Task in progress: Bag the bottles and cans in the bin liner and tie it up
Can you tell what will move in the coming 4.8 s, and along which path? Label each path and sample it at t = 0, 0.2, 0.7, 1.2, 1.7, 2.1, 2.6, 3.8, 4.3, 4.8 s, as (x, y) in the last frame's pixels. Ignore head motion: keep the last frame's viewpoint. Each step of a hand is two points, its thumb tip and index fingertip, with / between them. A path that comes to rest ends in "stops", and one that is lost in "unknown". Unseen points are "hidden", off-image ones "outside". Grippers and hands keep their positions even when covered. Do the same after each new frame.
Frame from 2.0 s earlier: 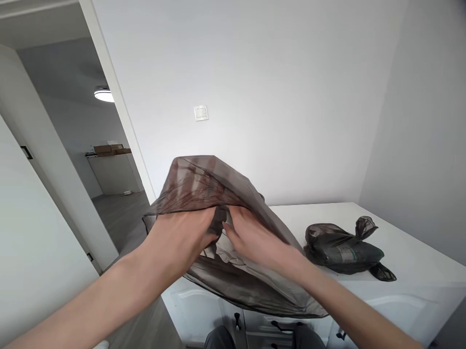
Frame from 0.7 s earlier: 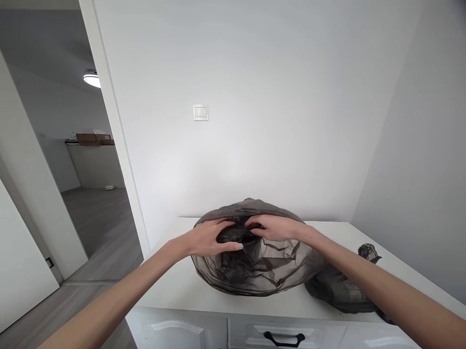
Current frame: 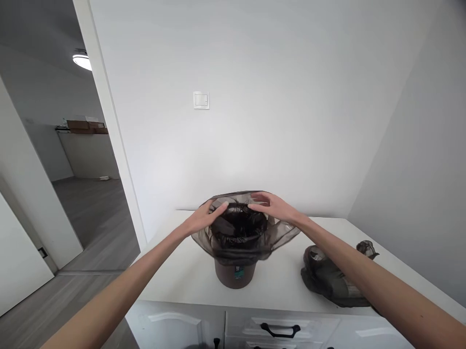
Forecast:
thin black bin liner: (240, 228) (239, 230) (237, 235) (236, 233) (289, 210) (308, 208) (314, 207) stops
small brown bin: (235, 269) (235, 269) (235, 269) (235, 266) (285, 231) (303, 230) (307, 229) stops
translucent black plastic bag: (336, 281) (336, 281) (336, 281) (336, 281) (336, 281) (336, 281) (336, 281) (336, 281) (336, 281) (343, 271)
left hand: (225, 205)/(225, 197) (217, 204)/(224, 205) (212, 269)/(206, 234) (196, 261)/(193, 249) stops
right hand: (250, 207)/(249, 198) (262, 220)/(257, 208) (276, 264)/(268, 248) (247, 240)/(247, 238) (294, 211)/(294, 209) (304, 212)/(304, 203) (265, 273)/(266, 258) (269, 270)/(268, 259) (288, 291)/(278, 272) (382, 270)/(375, 270)

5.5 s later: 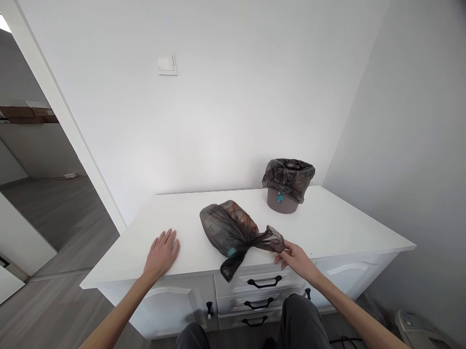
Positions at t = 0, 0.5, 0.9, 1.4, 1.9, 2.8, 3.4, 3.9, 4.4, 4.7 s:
translucent black plastic bag: (232, 231) (232, 230) (238, 229) (242, 228) (242, 229) (240, 235) (234, 247) (237, 244) (237, 248) (237, 248)
clear bottle with teal cap: hidden hidden hidden hidden hidden hidden (223, 255) (221, 243) (182, 217) (160, 203)
clear bottle with teal cap: hidden hidden hidden hidden hidden hidden (241, 254) (235, 244) stops
left hand: (177, 242)/(174, 233) (188, 242)/(190, 234) (242, 245)/(241, 242) (223, 212)/(221, 217) (240, 238)/(242, 228) (241, 267)/(249, 261) (210, 265)/(220, 262) (215, 247)/(224, 245) unknown
right hand: (275, 248)/(271, 249) (250, 251)/(248, 242) unknown

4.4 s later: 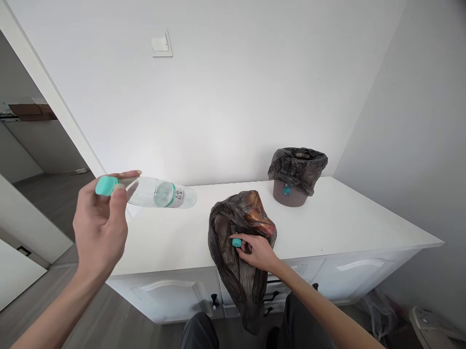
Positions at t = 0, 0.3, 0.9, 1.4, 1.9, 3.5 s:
clear bottle with teal cap: (180, 213) (157, 198) (165, 200) (159, 203) stops
clear bottle with teal cap: (235, 238) (236, 237) (237, 236) (245, 225) (253, 229) (141, 216)
right hand: (240, 250)/(230, 239) (241, 249)/(231, 239) (239, 248)/(232, 239) (246, 234)/(244, 224) (266, 236)/(266, 223) (248, 226)/(243, 216)

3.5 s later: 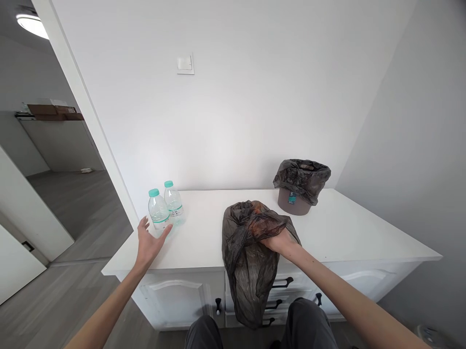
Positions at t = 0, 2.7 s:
left hand: (170, 224)/(146, 216) (212, 305)/(212, 299)
right hand: (258, 228)/(253, 219) (271, 257)/(270, 245)

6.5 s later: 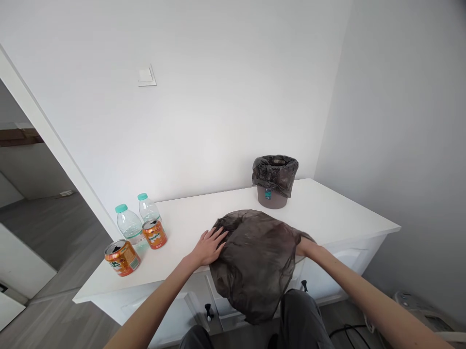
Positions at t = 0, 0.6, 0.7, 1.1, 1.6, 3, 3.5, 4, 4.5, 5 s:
translucent black plastic bag: (255, 260) (235, 247) (232, 243) (225, 243) (223, 242) (233, 256) (239, 242) (236, 246) (239, 242) (240, 246)
left hand: (225, 242)/(228, 233) (212, 242)/(211, 229) (208, 242)/(207, 232) (197, 257)/(199, 241) (192, 250)/(194, 252) (198, 275)/(204, 257) (235, 281)/(237, 242) (218, 245)/(222, 240) (238, 257)/(240, 237) (220, 252)/(224, 238)
right hand: (280, 237)/(277, 235) (242, 284)/(233, 251) (238, 305)/(222, 262) (262, 268)/(243, 261) (246, 219)/(240, 204) (216, 251)/(211, 253) (231, 270)/(228, 238) (252, 238)/(251, 242) (251, 234)/(250, 231) (254, 236)/(256, 239)

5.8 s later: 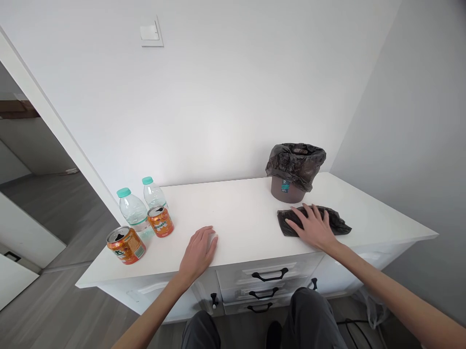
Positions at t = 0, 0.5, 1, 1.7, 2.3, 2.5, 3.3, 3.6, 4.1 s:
thin black bin liner: (295, 164) (295, 164) (275, 172) (240, 187) (242, 195) stops
small brown bin: (288, 187) (288, 187) (272, 199) (243, 218) (243, 214) stops
clear bottle with teal cap: (135, 213) (135, 213) (135, 213) (135, 213) (135, 213) (135, 213) (105, 180) (127, 103) (236, 170)
left hand: (216, 239)/(216, 235) (214, 240)/(214, 236) (211, 243)/(212, 239) (214, 239)/(215, 224) (239, 278)/(252, 270) (200, 273)/(210, 265) (120, 180)/(111, 177) (114, 79)/(81, 40) (246, 157)/(243, 152)
right hand: (292, 220)/(295, 208) (296, 210)/(300, 201) unknown

